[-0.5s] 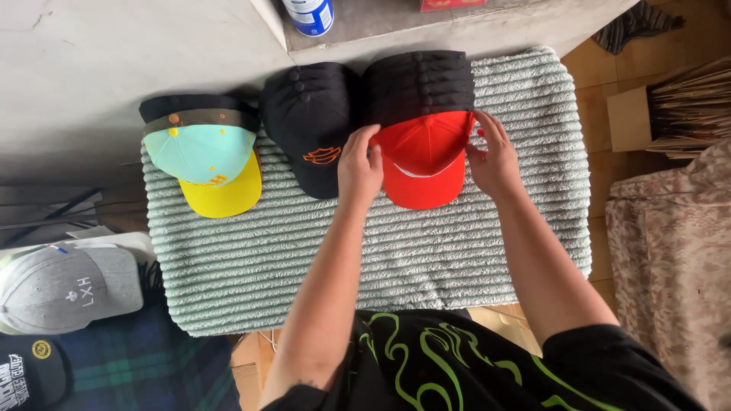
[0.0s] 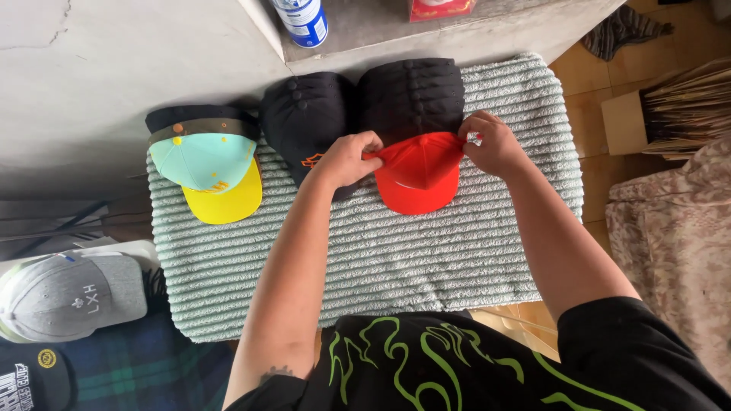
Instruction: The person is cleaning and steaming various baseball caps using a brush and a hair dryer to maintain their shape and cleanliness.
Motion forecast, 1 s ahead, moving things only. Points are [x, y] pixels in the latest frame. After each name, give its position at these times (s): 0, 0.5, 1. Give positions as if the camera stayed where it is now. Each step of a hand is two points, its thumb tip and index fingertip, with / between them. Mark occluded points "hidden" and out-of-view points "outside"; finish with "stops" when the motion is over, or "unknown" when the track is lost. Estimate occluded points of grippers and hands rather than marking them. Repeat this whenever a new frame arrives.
left hand: [381, 163]/[383, 150] [380, 160]/[373, 140] [411, 171]/[377, 153]
right hand: [464, 143]/[459, 140] [474, 130]/[465, 122] [439, 152]/[462, 130]

